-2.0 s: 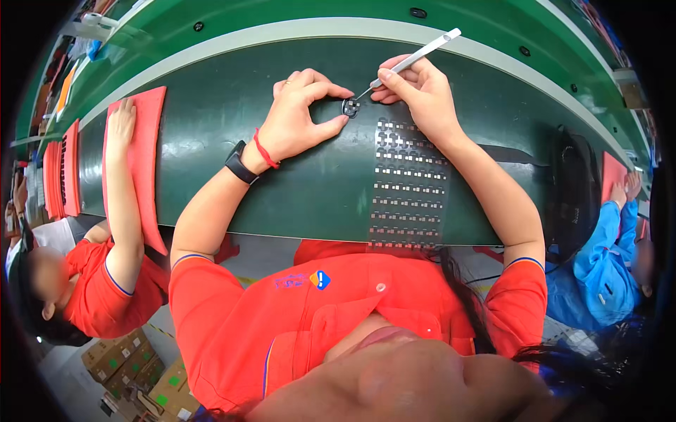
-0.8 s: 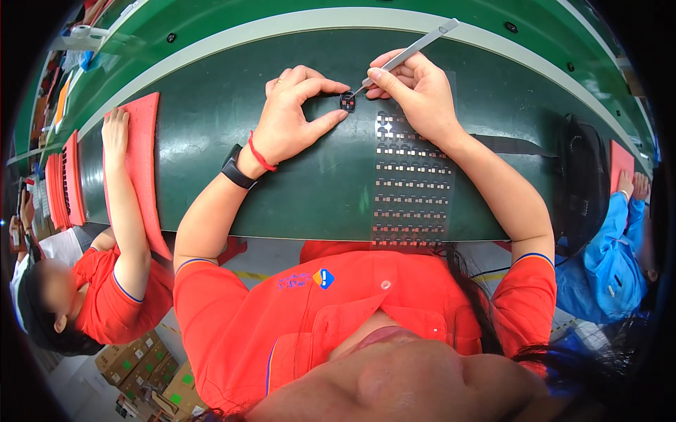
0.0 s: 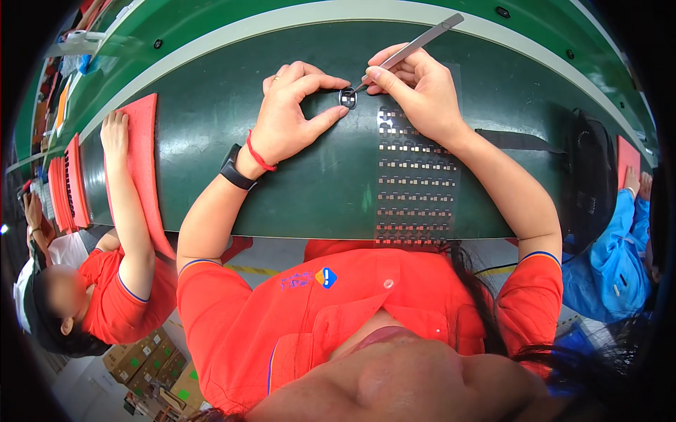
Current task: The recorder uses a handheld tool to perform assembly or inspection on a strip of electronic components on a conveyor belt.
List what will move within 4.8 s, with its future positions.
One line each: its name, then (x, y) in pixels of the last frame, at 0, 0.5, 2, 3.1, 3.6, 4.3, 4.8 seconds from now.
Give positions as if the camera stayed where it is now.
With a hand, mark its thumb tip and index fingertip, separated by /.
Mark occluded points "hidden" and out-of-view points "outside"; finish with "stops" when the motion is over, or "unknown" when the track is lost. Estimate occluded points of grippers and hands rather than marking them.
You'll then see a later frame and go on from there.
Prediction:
metal tweezers: (411, 47) (412, 87) (420, 42) (491, 71) (501, 73) (498, 77) (492, 70)
black oval housing: (346, 98) (347, 98) (229, 16) stops
black oval housing: hidden hidden (325, 59) (375, 75) (357, 100) stops
right hand: (373, 71)/(373, 60) (370, 97)/(368, 86) (390, 54)/(388, 44) (469, 74)/(465, 65) (471, 83)/(469, 73) stops

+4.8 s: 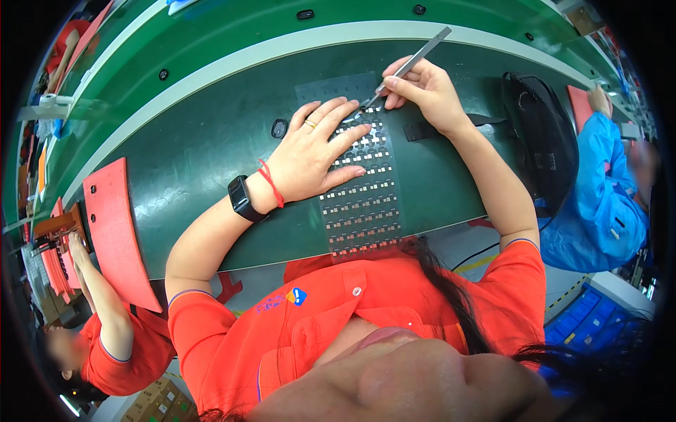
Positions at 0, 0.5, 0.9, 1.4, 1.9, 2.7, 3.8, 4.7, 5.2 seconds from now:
metal tweezers: (410, 63) (418, 62) (341, 60) (337, 67) (340, 69) (341, 70) (348, 102) (356, 78) (389, 60)
black oval housing: (279, 129) (279, 129) (286, 128) (287, 130) (288, 130) (288, 129) (287, 130) (211, 45) (154, 84)
black oval housing: (305, 15) (305, 15) (305, 15) (305, 15) (305, 15) (305, 15) (305, 15) (280, 85) (272, 114)
small flexible contact piece: (363, 109) (366, 102) (287, 123) (287, 130) (290, 130) (290, 130) (291, 131) hidden hidden
left hand: (362, 168)/(369, 128) (294, 139)/(297, 98) (291, 139)/(292, 114) (287, 141)/(290, 117) (293, 142)/(293, 120) (296, 143)/(293, 120) (291, 139)/(290, 117) (224, 42)/(218, 30) (310, 103)/(294, 91)
right hand: (391, 79)/(387, 74) (404, 64)/(398, 62) (320, 78)/(317, 73) (311, 91)/(311, 85) (314, 94)/(313, 87) (313, 99)/(312, 90) (316, 120)/(310, 114) (322, 100)/(317, 92) (372, 71)/(365, 63)

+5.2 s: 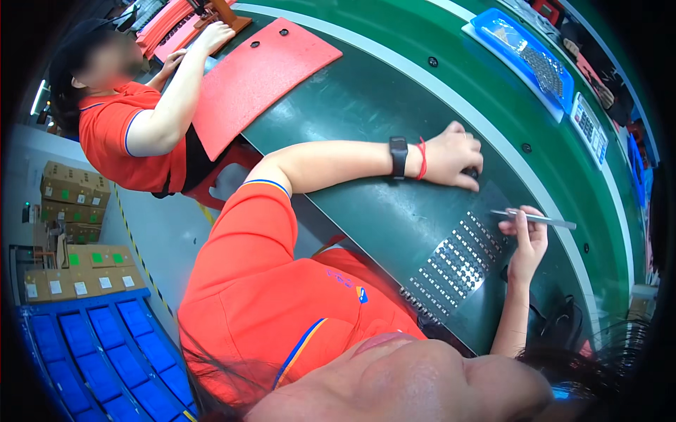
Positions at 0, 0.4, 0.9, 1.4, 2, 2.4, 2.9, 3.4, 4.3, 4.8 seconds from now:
metal tweezers: (534, 218) (538, 232) (546, 235) (543, 235) (543, 232) (546, 241) (530, 211) (526, 200) (521, 194) (518, 191)
black oval housing: (472, 172) (472, 178) (473, 186) (473, 186) (473, 186) (473, 186) (473, 186) (473, 195) (463, 189) (462, 190)
small flexible contact piece: hidden hidden (501, 236) (501, 236) (501, 236) (512, 239) (489, 214) (482, 196) (473, 192) (467, 190)
left hand: (475, 188)/(475, 171) (466, 238)/(494, 214) (465, 257)/(493, 241) (467, 256)/(495, 243) (467, 254)/(494, 241) (468, 262)/(499, 245) (446, 188)/(474, 170) (456, 209)/(475, 194) (452, 195)/(468, 183) (453, 195)/(467, 185)
right hand: (522, 214)/(522, 205) (523, 228)/(527, 221) (526, 232)/(529, 225) (523, 233)/(526, 226) (523, 231)/(526, 223) (538, 237)/(538, 231) (518, 209)/(517, 201) (511, 194)/(511, 189) unknown

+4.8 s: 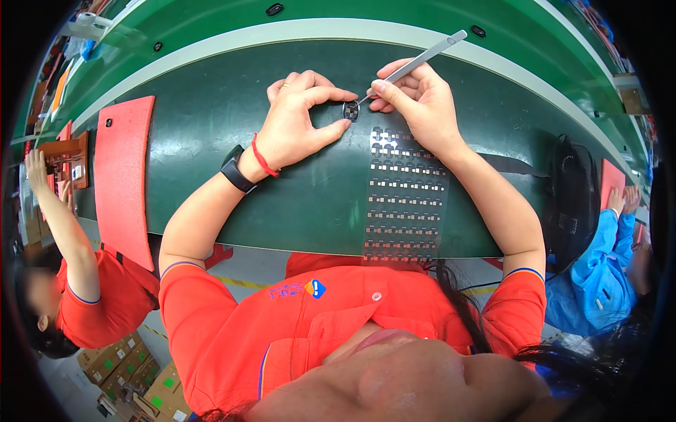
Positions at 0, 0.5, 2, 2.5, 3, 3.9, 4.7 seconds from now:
metal tweezers: (415, 63) (414, 64) hidden hidden (412, 65) (396, 66) (414, 72)

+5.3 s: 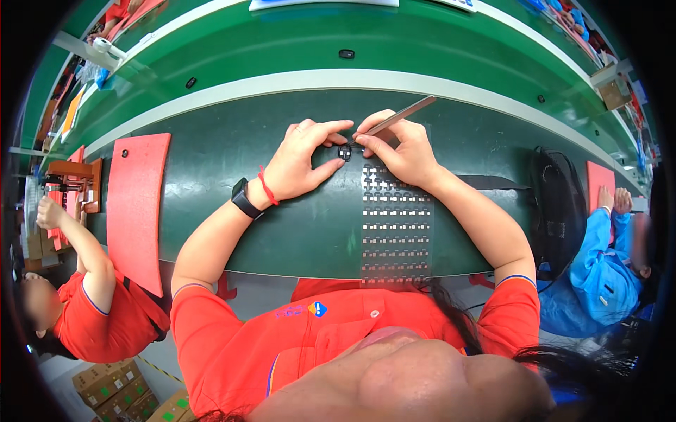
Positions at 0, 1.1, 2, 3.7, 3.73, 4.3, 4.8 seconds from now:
metal tweezers: (393, 119) (464, 132) (464, 131) (466, 127) (465, 127) (411, 94) (390, 96)
black oval housing: (344, 152) (211, 78) stops
black oval housing: (346, 54) (346, 54) (346, 54) (268, 61) (267, 61) (327, 161) (323, 158)
small flexible contact piece: hidden (420, 169) (420, 169) (423, 156) (423, 157) (363, 137) (343, 143)
left hand: (338, 162)/(352, 124) (387, 200)/(409, 175) (397, 208)/(414, 184) (277, 59)/(273, 54) (276, 58)/(273, 53) (336, 160)/(343, 135) (333, 165)/(333, 138)
right hand: (364, 138)/(361, 132) (438, 148)/(438, 136) (440, 147)/(440, 137) (453, 134)/(451, 126) (452, 133)/(450, 125) (391, 106)/(389, 99) (369, 109)/(367, 103)

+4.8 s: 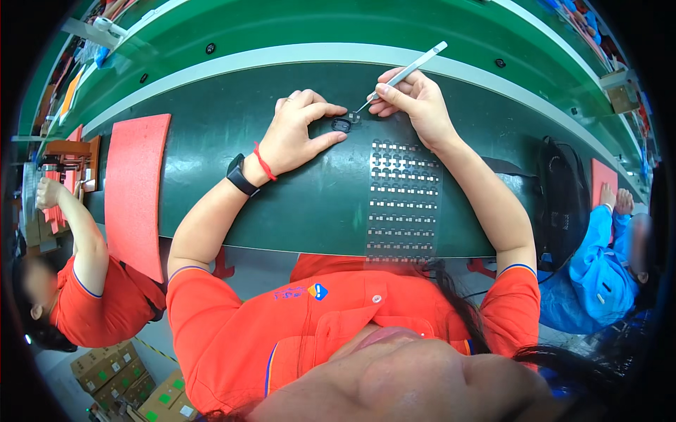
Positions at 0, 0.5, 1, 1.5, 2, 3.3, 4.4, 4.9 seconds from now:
metal tweezers: (404, 74) (400, 77) (397, 77) (396, 77) (394, 80) (399, 68) (515, 320) (518, 140)
black oval housing: (341, 124) (348, 123) (351, 121) (352, 119) (351, 123) (349, 132) (324, 25) (324, 25)
black oval housing: (500, 63) (500, 63) (500, 63) (500, 63) (500, 63) (500, 63) (427, 31) (395, 78)
small flexible contact piece: (354, 117) (349, 123) (345, 126) (346, 125) (345, 128) hidden hidden hidden
left hand: (342, 140)/(342, 112) (342, 136)/(345, 112) (342, 137)/(342, 113) (344, 139)/(345, 116) (343, 140)/(344, 116) (343, 133)/(343, 125) (432, 38)/(424, 22) (371, 82)/(379, 70)
right hand: (382, 85)/(379, 79) (377, 89)/(375, 84) (368, 96)/(369, 88) (366, 97)/(367, 89) (366, 100)/(366, 93) (373, 91)/(374, 80) (472, 323)/(504, 369) (478, 159)/(478, 131)

